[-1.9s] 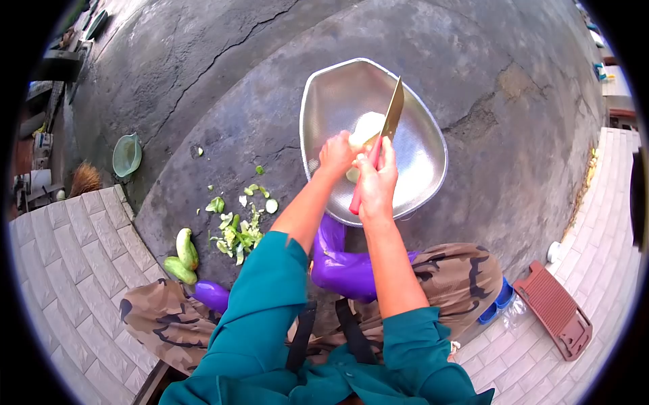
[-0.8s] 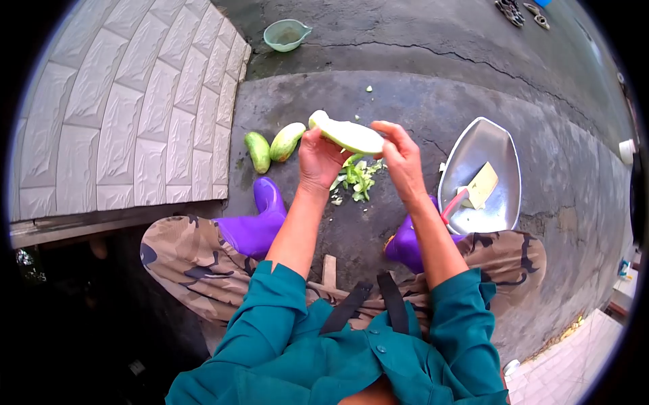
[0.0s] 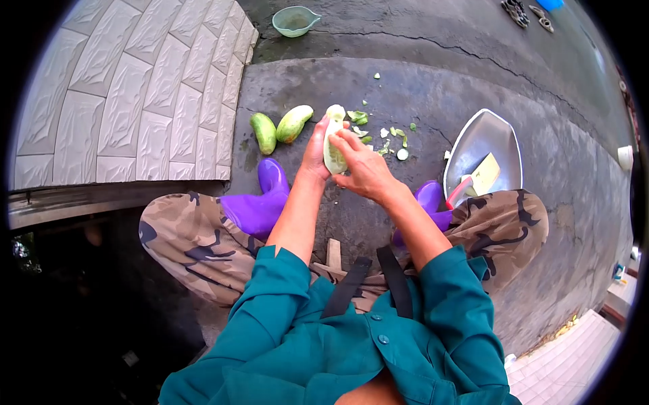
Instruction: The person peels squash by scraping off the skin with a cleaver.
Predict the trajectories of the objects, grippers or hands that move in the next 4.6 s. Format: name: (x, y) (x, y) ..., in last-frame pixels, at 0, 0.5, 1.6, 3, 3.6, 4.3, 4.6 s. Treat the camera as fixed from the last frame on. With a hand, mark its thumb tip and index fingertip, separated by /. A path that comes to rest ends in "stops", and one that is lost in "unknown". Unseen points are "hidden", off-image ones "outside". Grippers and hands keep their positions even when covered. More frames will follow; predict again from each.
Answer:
cleaver with red handle: (484, 175) (484, 175) (484, 175) (484, 175) (492, 178) (399, 104) (345, 130)
peeled squash half: (335, 142) (340, 153) (335, 149) (350, 157) (357, 162) (353, 140) (353, 143)
left hand: (325, 114)/(343, 117) (334, 131)/(350, 132) (323, 124)/(336, 130) (356, 141)/(363, 141) (362, 155)/(362, 152) (357, 149)/(352, 142) (357, 153)/(351, 150)
right hand: (338, 176)/(333, 135) (344, 184)/(340, 156) (352, 179)/(354, 171) (383, 132)/(377, 131) (465, 180)/(480, 180) (421, 161)/(424, 154) (382, 176)/(391, 172)

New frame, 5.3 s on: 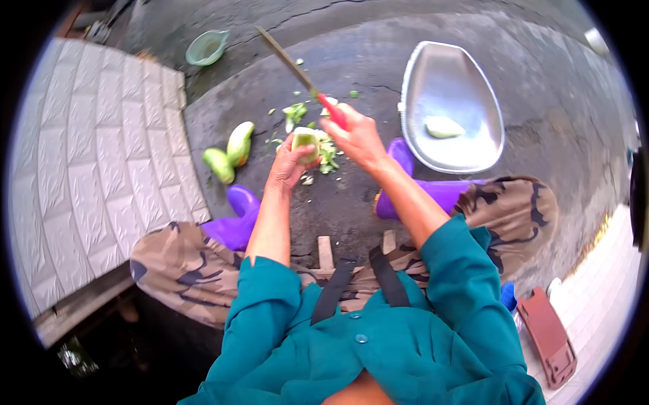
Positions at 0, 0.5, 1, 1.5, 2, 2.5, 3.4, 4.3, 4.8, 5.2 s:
cleaver with red handle: (291, 66) (282, 26) (264, 56) (224, 66) (169, 87) (154, 97) (215, 86) (225, 79) (190, 97) (206, 79)
peeled squash half: (305, 145) (475, 99) stops
large pale green lobed squash: (239, 144) (239, 144) (239, 144) (244, 143) (238, 140) (243, 134) (252, 148) (253, 157) stops
small green squash: (218, 165) (218, 165) (218, 165) (218, 165) (218, 165) (218, 165) (218, 165) (214, 167) (205, 140) (214, 134)
left hand: (314, 147)/(311, 133) (418, 139)/(402, 122) (258, 135)/(240, 127) (247, 148)/(232, 139) (226, 147)/(234, 134) (230, 153)/(236, 129) (258, 156)/(232, 153) (209, 162)/(204, 170) (185, 144)/(201, 122) (194, 136)/(207, 122)
right hand: (323, 119)/(334, 119) (315, 100)/(324, 94) (310, 105)/(312, 87) (280, 103)/(279, 87) (237, 105)/(236, 87) (249, 121)/(244, 104) (280, 128)/(277, 120) (280, 123)/(278, 115) (275, 134)/(272, 125) (293, 125)/(290, 114)

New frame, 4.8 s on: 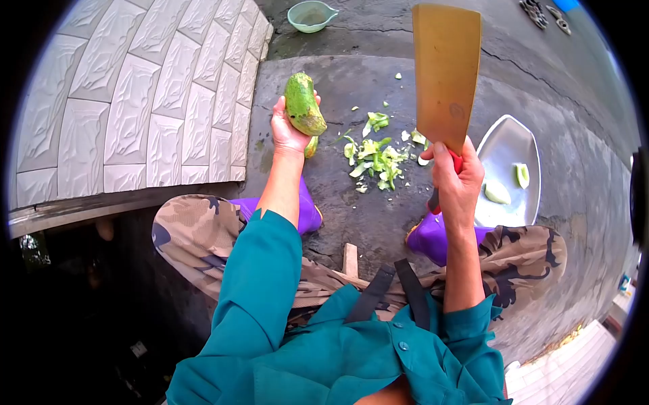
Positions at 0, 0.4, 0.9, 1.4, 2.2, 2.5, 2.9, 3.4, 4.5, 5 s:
cleaver with red handle: (446, 81) (478, 87) (442, 84) (436, 84) (364, 130) (358, 144) (357, 149) (380, 162) (317, 197) (324, 183)
large pale green lobed squash: (310, 147) (310, 147) (310, 147) (310, 147) (365, 136) (372, 125) (351, 166) (363, 184) (335, 148) (333, 145)
small green squash: (303, 104) (317, 103) (279, 117) (274, 139) stops
left hand: (279, 97)/(303, 85) (294, 94)/(310, 88) (278, 104)/(269, 104) (308, 114)/(286, 103) (373, 140)/(377, 127) (377, 138)/(380, 123) (373, 182)/(359, 151) (380, 202)/(367, 161) (309, 152)/(339, 146) (317, 159)/(333, 149)
right hand: (437, 145)/(434, 135) (461, 148)/(458, 138) (432, 142)/(429, 133) (426, 137)/(424, 129) (402, 168)/(408, 148) (403, 174)/(406, 151) (392, 178)/(393, 168) (395, 195)/(393, 192) (370, 197)/(365, 180) (377, 194)/(372, 177)

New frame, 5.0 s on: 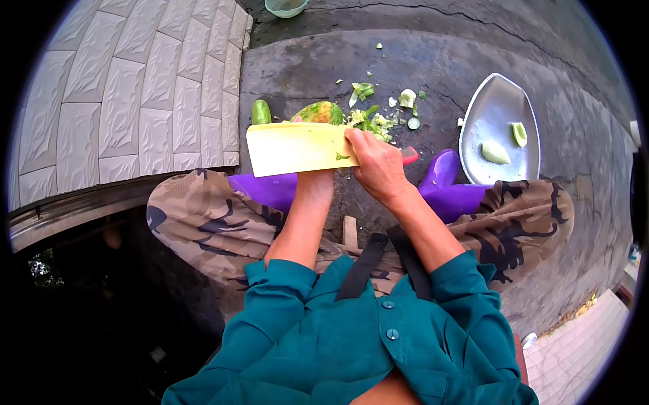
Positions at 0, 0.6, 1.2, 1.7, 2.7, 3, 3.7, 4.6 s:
cleaver with red handle: (304, 148) (357, 103) (290, 177) (306, 148) (327, 125) (370, 101) (292, 196) (298, 171)
large pale green lobed squash: (318, 116) (318, 124) (303, 113) (309, 105) (332, 138) (338, 142) (307, 124) (318, 117)
left hand: (296, 125)/(312, 116) (302, 120)/(312, 107) (277, 113)/(314, 104) (286, 115)/(315, 104) (297, 122)/(328, 108) (311, 126)/(346, 114) (277, 115)/(320, 111) (289, 113)/(319, 110)
right hand: (360, 154)/(352, 137) (377, 142)/(373, 136) (349, 162)/(340, 136) (362, 146)/(354, 128) (376, 136)/(376, 123) (392, 132)/(391, 121) (351, 173)/(336, 149) (359, 160)/(349, 138)

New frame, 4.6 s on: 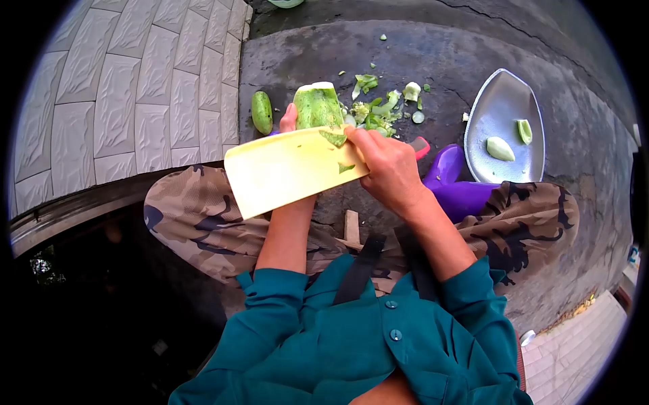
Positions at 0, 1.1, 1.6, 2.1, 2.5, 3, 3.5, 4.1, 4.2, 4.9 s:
cleaver with red handle: (298, 168) (322, 123) (307, 153) (300, 162) (307, 150) (305, 154) (323, 119) (324, 118) (329, 113) (402, 65)
large pale green lobed squash: (318, 111) (347, 140) (325, 107) (320, 108) (326, 106) (324, 106) (335, 137) stops
left hand: (289, 107)/(320, 103) (319, 120)/(329, 113) (287, 114)/(328, 102) (287, 116)/(325, 103) (292, 116)/(328, 103) (289, 111)/(320, 100) (297, 115)/(327, 102) (304, 113)/(329, 102) (308, 112)/(328, 102) (311, 109)/(350, 108)
right hand: (362, 156)/(351, 134) (377, 137)/(374, 123) (369, 153)/(362, 133) (366, 151)/(359, 135) (369, 148)/(367, 137) (371, 152)/(366, 140) (387, 141)/(379, 122) (383, 139)/(380, 123) (384, 136)/(381, 123) (401, 125)/(401, 136)

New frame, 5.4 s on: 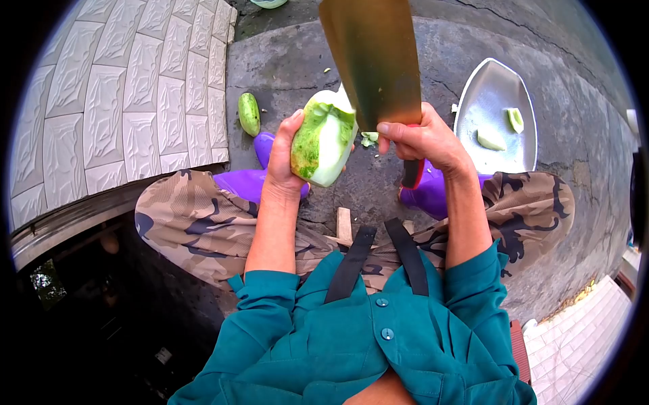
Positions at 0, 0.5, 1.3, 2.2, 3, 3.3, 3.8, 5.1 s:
cleaver with red handle: (375, 63) (354, 74) (344, 70) (313, 100) (280, 195) (279, 196) (295, 147) (279, 196)
large pale green lobed squash: (323, 138) (330, 146) (311, 117) (313, 125) (288, 127) (292, 127) (296, 109) (296, 118)
left hand: (295, 111)/(336, 108) (315, 114)/(339, 114) (269, 110)/(299, 92) (292, 110)/(314, 105) (252, 118)/(285, 114) (258, 121)/(291, 115) (267, 124)/(306, 107) (262, 113)/(312, 100)
right hand: (382, 124)/(385, 134) (379, 142)/(378, 145) (374, 120)/(371, 108) (355, 137)/(350, 124) (339, 169)/(317, 146) (338, 167)/(318, 146) (354, 142)/(344, 122) (336, 168)/(322, 142)

